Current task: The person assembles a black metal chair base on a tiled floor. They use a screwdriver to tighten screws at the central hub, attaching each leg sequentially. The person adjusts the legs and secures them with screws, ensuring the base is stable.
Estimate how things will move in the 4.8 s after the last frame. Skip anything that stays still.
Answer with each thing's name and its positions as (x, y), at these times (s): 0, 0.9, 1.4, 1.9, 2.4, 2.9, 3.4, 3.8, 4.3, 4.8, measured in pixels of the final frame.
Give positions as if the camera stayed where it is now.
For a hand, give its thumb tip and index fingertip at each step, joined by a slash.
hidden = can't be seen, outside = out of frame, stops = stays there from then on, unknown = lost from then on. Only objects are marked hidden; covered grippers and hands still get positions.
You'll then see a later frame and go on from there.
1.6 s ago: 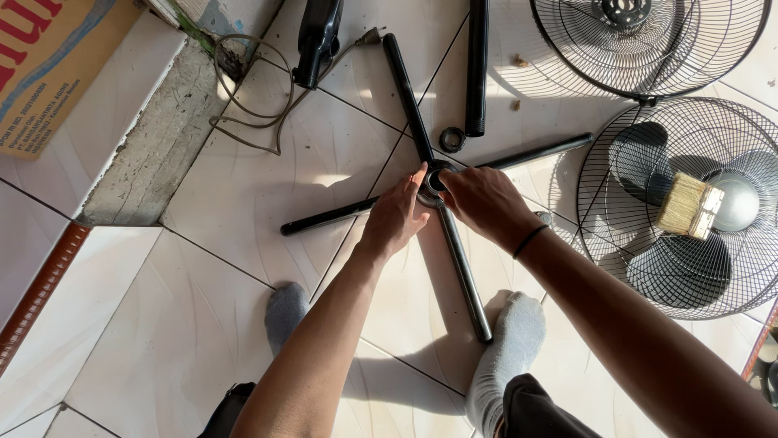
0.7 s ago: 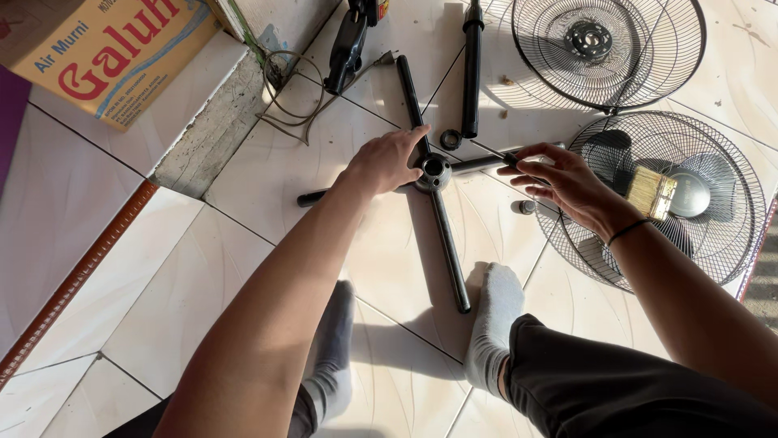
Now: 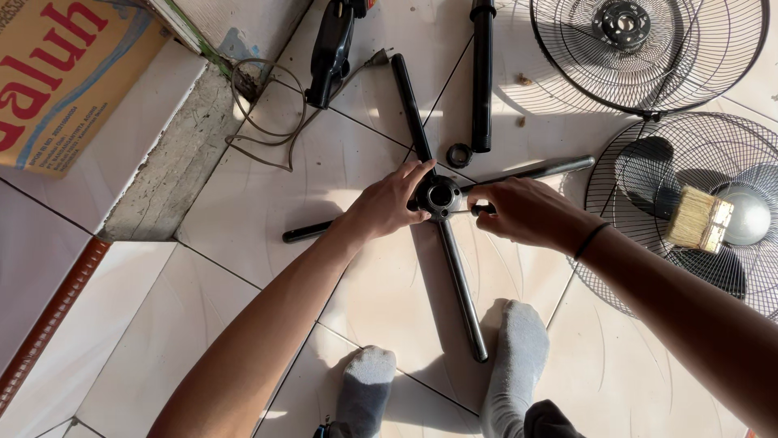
black-handled screwdriver: (474, 211) hidden hidden hidden hidden hidden (497, 259) (474, 278) (474, 282) (515, 269)
left hand: (428, 221)/(430, 159) (431, 230)/(433, 171) (433, 229)/(434, 171) (433, 229)/(435, 174) (433, 222)/(438, 162) (429, 215)/(442, 166) (421, 219)/(440, 169) (422, 224)/(434, 170) (391, 204)/(396, 202) (408, 241)/(403, 217)
right hand: (482, 223)/(477, 209) (463, 219)/(457, 198) (463, 209)/(470, 208) (464, 213)/(457, 205) (455, 211)/(463, 207) (474, 209)/(469, 206) (479, 280)/(494, 274) (468, 297)/(476, 271) (472, 288)/(478, 268) (511, 277)/(510, 247)

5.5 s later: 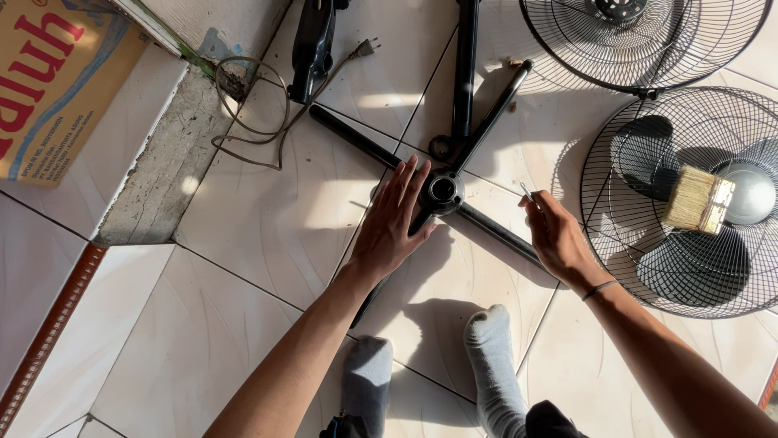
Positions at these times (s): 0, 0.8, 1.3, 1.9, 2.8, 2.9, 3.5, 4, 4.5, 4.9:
black metal four-legged base: (441, 192) (451, 209) (451, 209) (451, 209) (444, 201) (445, 198) (461, 193) (476, 194) stops
black-handled screwdriver: (532, 200) (527, 148) (519, 182) (497, 189) (482, 187) (480, 186) (490, 188) (507, 188) stops
left hand: (437, 226)/(424, 165) (447, 201)/(487, 123) (443, 218)/(449, 139) (434, 222)/(440, 158) (441, 233)/(448, 176) (441, 228)/(446, 173) (453, 221)/(449, 169) (462, 184)/(451, 163) (442, 172)/(448, 154) (442, 170)/(440, 160)
right hand: (528, 210)/(522, 207) (536, 165)/(524, 143) (525, 194)/(512, 178) (498, 197)/(492, 185) (485, 191)/(480, 186) (482, 194)/(475, 184) (494, 198)/(489, 186) (511, 195)/(504, 189) stops

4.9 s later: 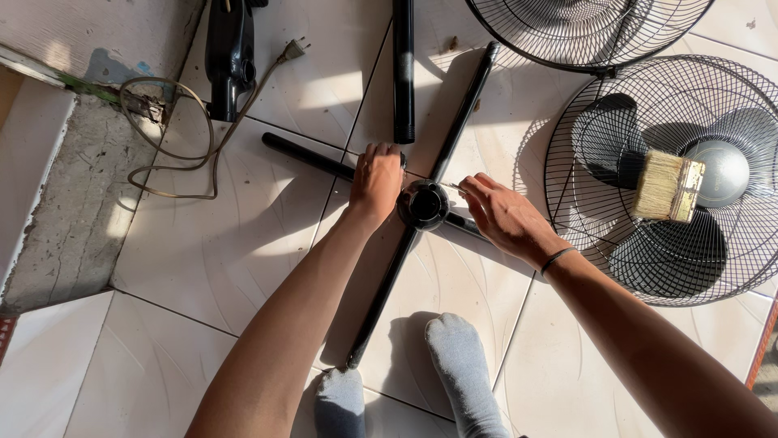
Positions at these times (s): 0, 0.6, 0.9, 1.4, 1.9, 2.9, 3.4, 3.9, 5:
black-handled screwdriver: (462, 189) (457, 233) (459, 243) (456, 238) (455, 234) (451, 216) (443, 217) (446, 220) (450, 217)
left hand: (399, 167)/(395, 156) (385, 164)/(388, 160) (384, 167)/(390, 163) (385, 157)/(381, 153) (394, 162)/(385, 156) (413, 203)/(422, 201) (414, 204)/(418, 203) (415, 204)/(421, 202) (370, 198)/(371, 164)
right hand: (469, 199)/(462, 190) (457, 244)/(458, 236) (461, 254)/(458, 233) (458, 246)/(453, 219) (457, 247)/(448, 221) (443, 222)/(435, 205) (438, 226)/(431, 205) (437, 235)/(431, 203) (452, 221)/(433, 197)

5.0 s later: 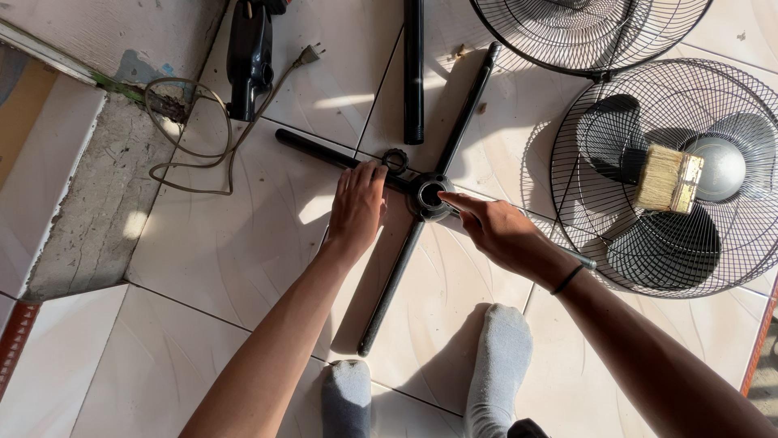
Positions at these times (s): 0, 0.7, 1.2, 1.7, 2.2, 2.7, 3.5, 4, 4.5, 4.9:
black-handled screwdriver: (459, 212) (487, 201) (518, 170) (513, 179) (513, 179) (508, 181) (468, 212) (468, 225) (472, 241) (464, 251)
left hand: (380, 195)/(382, 163) (363, 197)/(376, 177) (357, 193)/(367, 175) (358, 192)/(364, 180) (357, 198)/(366, 191) (365, 202)/(366, 203) (433, 187)/(445, 189) (436, 195)/(440, 196) (434, 212)/(440, 212) (431, 228)/(438, 226)
right hand: (461, 215)/(442, 194) (479, 203)/(459, 180) (511, 172)/(489, 144) (507, 179)/(490, 153) (507, 180)/(488, 151) (503, 183)/(482, 155) (461, 212)/(445, 185) (463, 238)/(454, 208) (462, 243)/(456, 202) (460, 258)/(440, 218)

